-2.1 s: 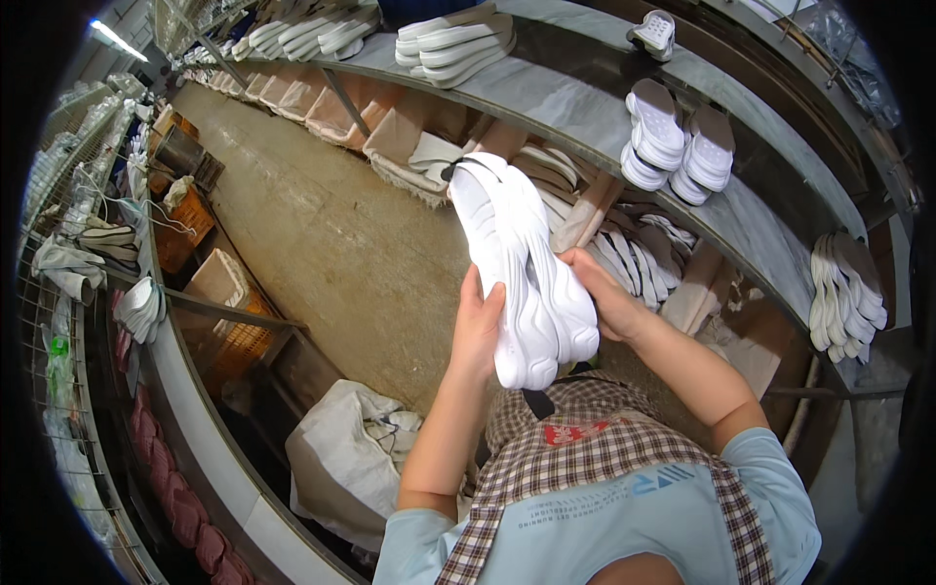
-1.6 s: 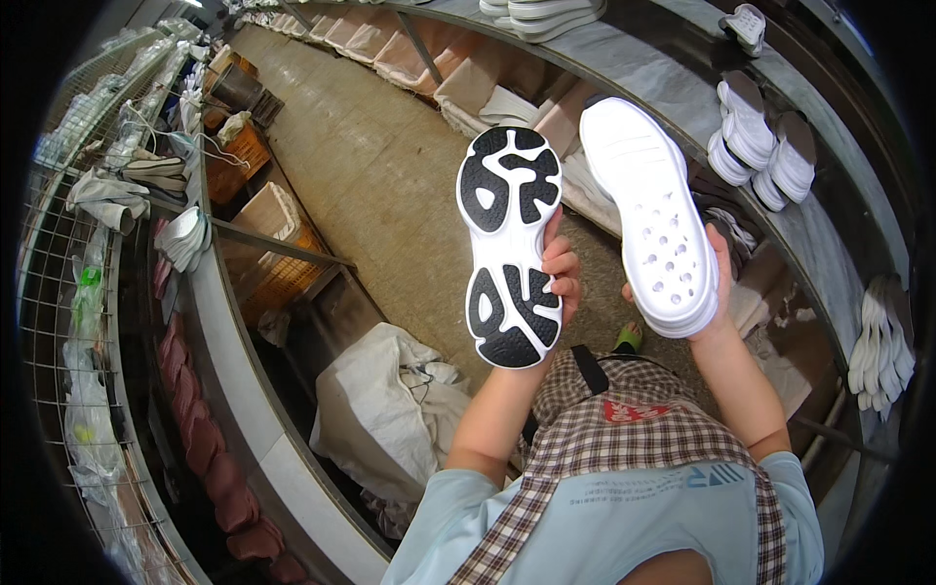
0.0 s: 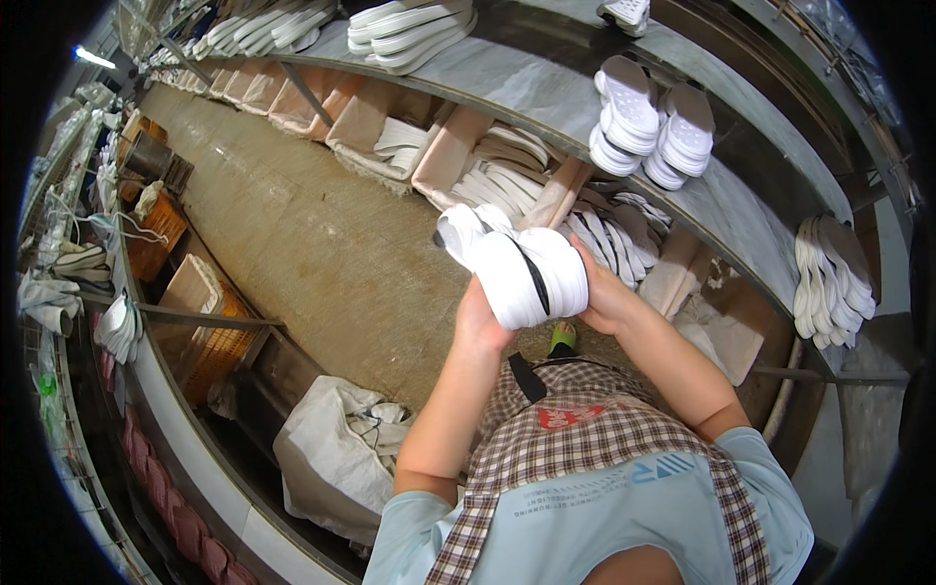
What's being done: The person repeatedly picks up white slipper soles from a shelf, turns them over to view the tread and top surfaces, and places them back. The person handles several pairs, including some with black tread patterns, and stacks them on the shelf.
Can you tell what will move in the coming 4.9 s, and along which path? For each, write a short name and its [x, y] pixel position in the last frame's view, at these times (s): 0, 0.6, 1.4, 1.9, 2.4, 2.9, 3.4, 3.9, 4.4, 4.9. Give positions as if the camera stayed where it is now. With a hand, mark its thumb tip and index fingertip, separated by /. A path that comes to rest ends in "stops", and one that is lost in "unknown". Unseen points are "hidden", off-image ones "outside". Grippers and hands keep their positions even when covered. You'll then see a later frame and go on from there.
stack of white soles with black patterned tread: [519, 271] [678, 148] [736, 134] stops
stack of white soles with black patterned tread: [626, 13] [626, 13] [626, 13] [633, 12] outside [342, 239] [298, 248] [269, 224] [229, 179] [228, 161]
left hand: [483, 253]/[508, 242] [541, 236]/[534, 209] [532, 253]/[532, 251] [500, 376]/[500, 374] [453, 324]/[450, 320] [329, 239]/[328, 233] [293, 254]/[312, 229] [257, 202]/[266, 191] [222, 193]/[239, 179] [222, 160]/[235, 146]
right hand: [571, 232]/[530, 245] [728, 150]/[679, 142] [675, 1]/outside [623, 17]/[628, 10] outside [389, 258]/[391, 226] [265, 208]/[264, 216] [249, 180]/[261, 195] [215, 191]/[233, 167] [229, 188]/[233, 149]

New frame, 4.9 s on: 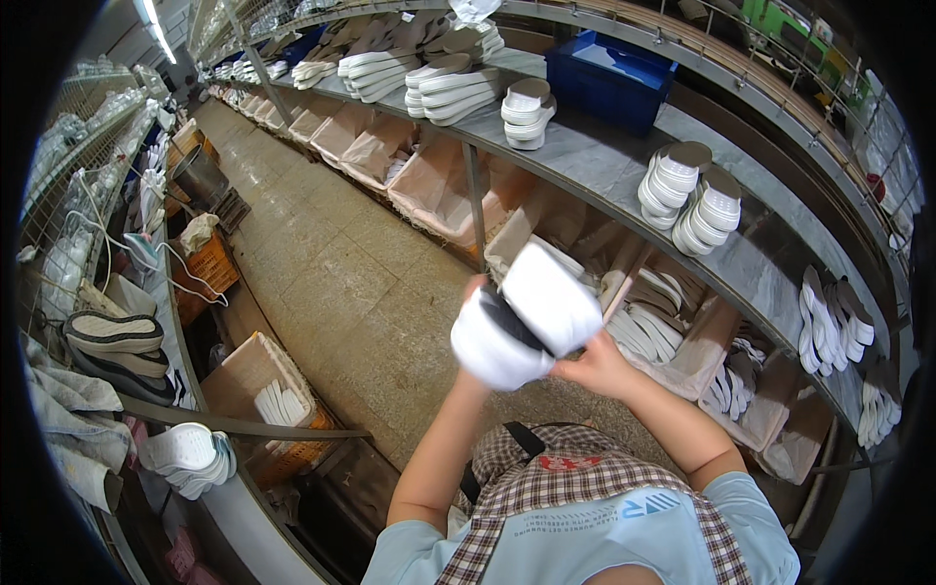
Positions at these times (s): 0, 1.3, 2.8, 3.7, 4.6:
stack of white soles with black patterned tread: [524, 319] [656, 286] [834, 293] [830, 304] [830, 304]
left hand: [509, 312]/[511, 286] [534, 304]/[570, 293] [603, 382]/[592, 380] [424, 411]/[429, 425] [364, 207]/[364, 208]
right hand: [543, 369]/[546, 307] [697, 325]/[655, 298] [849, 341]/[839, 345] [532, 378]/[538, 369] [464, 140]/[478, 129]

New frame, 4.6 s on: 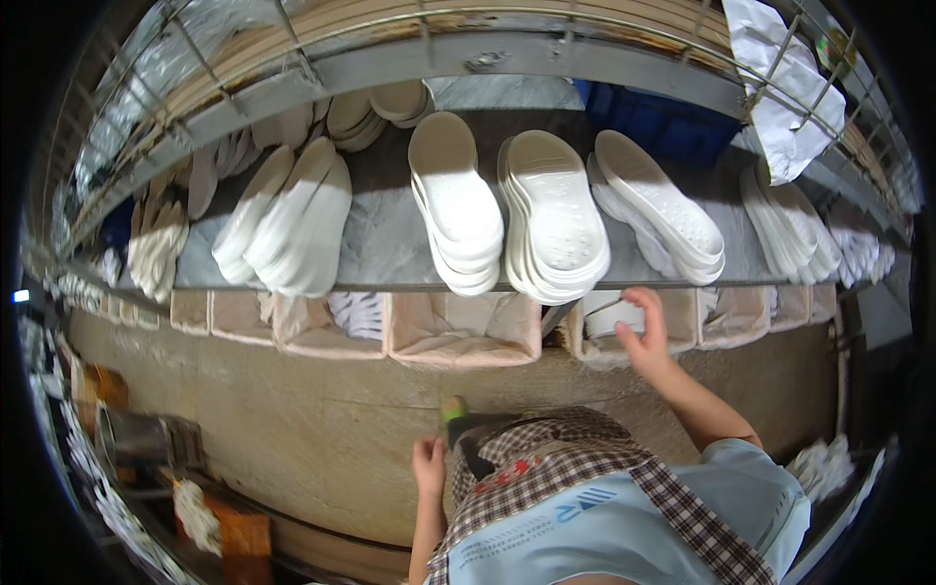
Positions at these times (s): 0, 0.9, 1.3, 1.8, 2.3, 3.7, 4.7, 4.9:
small stack of mixed white soles: [655, 209] [666, 185] [671, 176] [683, 175] stops
stack of white soles with black tips: [401, 102] [401, 102] [401, 102] [401, 102] [401, 102] [401, 102] [428, 66] [421, 60]
left hand: [440, 441]/[438, 442] [391, 347]/[391, 347] [413, 360]/[413, 358] [412, 381]/[412, 377] [422, 223]/[394, 211] [383, 92]/[402, 103] [415, 67]/[424, 84] [421, 75]/[401, 93]
right hand: [615, 322]/[625, 292] [680, 214]/[679, 220] [626, 216]/[642, 209] [645, 223]/[657, 219] [630, 205]/[602, 206] [549, 407]/[541, 406] [484, 412]/[527, 399] [483, 327]/[566, 314]

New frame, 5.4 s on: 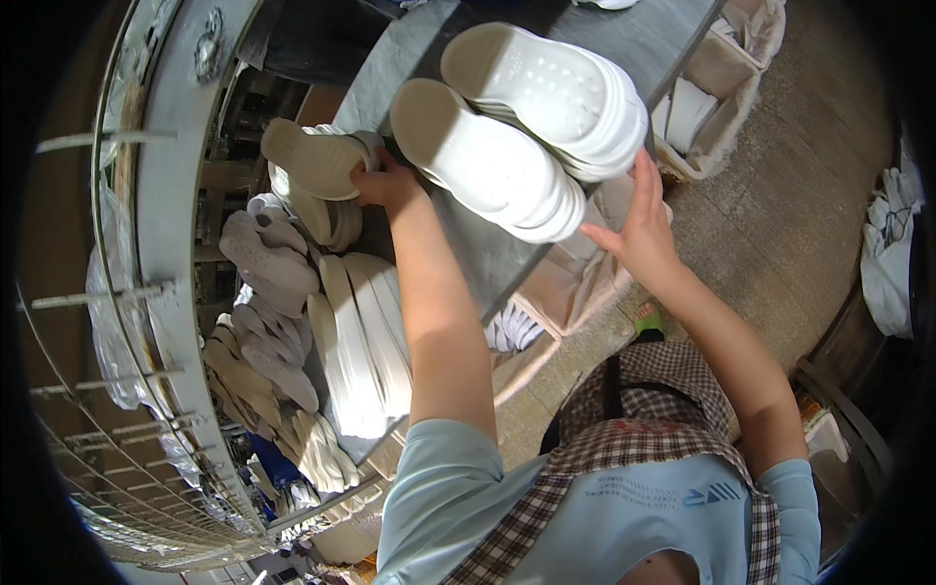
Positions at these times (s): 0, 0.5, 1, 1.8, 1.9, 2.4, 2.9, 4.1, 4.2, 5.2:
stack of white soles with black tips: [329, 158] [451, 274] [520, 396] [593, 440] [611, 440] [683, 432] [686, 375] [524, 437] [523, 434] [563, 443]
single white perforated sole: [312, 158] [406, 265] [472, 386] [535, 473] [551, 476] [615, 472] [646, 477] [595, 465] [595, 463] [622, 468]
left hand: [357, 165]/[351, 171] [463, 322]/[458, 297] [523, 467]/[511, 436] [525, 468]/[491, 399] [545, 457]/[525, 390] [604, 440]/[596, 376] [611, 473]/[587, 392] [571, 465]/[524, 412] [570, 464]/[523, 412] [591, 469]/[536, 422]
right hand: [588, 227]/[646, 153] [611, 326]/[610, 293] [521, 341]/[498, 330] [579, 508]/[609, 418] [598, 513]/[636, 419] [652, 512]/[703, 414] [673, 489]/[697, 392] [659, 434]/[660, 427] [660, 436]/[661, 429] [655, 459]/[658, 480]

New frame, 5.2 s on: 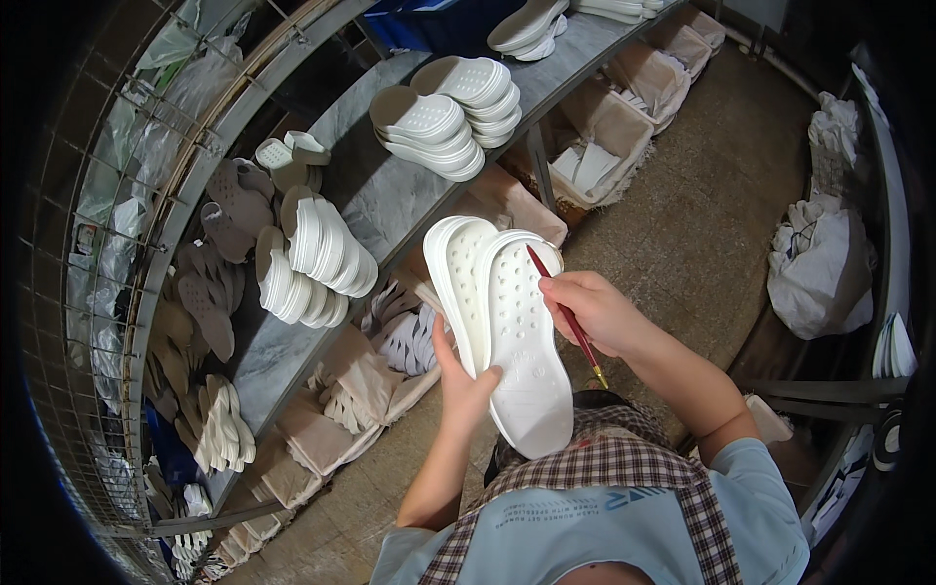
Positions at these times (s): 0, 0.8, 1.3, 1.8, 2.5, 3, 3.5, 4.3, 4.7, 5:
stack of white soles with black tips: [461, 285] [453, 280] [474, 297] [453, 278] [453, 266] [467, 307] [501, 350] [503, 315] [477, 278] [483, 280]
single white perforated sole: [524, 344] [540, 323] [628, 123] [570, 54] stops
left hand: [494, 369]/[438, 313] [510, 341]/[472, 306] [476, 336]/[458, 303] [454, 315]/[427, 288] [444, 305]/[460, 250] [459, 353]/[485, 296] [473, 359]/[476, 328] [475, 316]/[480, 286] [472, 306]/[459, 274] [469, 312]/[461, 285]
right hand: [545, 280]/[556, 313] [598, 362]/[596, 331] [644, 165]/[647, 154] [594, 65]/[599, 76] [598, 400]/[593, 401] [586, 312]/[562, 294] [543, 348]/[521, 318] [527, 291]/[503, 295] [536, 344]/[517, 270] [545, 352]/[527, 282]

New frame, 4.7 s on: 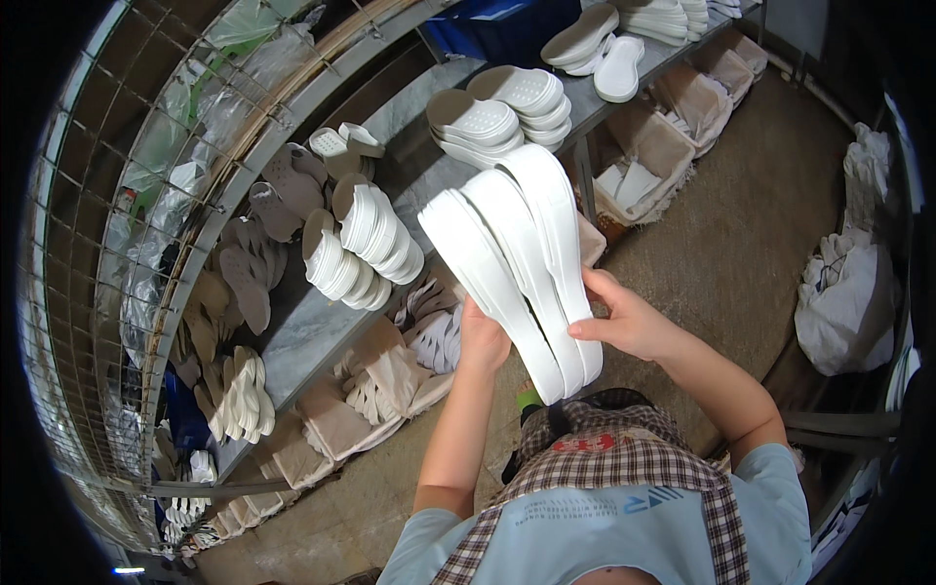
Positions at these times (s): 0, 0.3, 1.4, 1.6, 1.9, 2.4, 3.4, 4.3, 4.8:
stack of white soles with black tips: [521, 268] [526, 270] [559, 313] [566, 317] [564, 314] [536, 296] [487, 306] [558, 301] [607, 289]
left hand: [513, 295]/[503, 265] [509, 299]/[505, 274] [517, 294]/[551, 290] [529, 286]/[562, 282] [536, 277]/[564, 274] [530, 292]/[549, 280] [482, 288]/[518, 291] [545, 291]/[553, 283] [447, 290]/[495, 260]
right hand: [571, 329]/[559, 262] [578, 340]/[566, 275] [590, 307]/[577, 269] [590, 311]/[575, 267] [587, 307]/[573, 265] [601, 309]/[581, 273] [661, 308]/[609, 267] [618, 331]/[590, 288] [668, 299]/[604, 287]

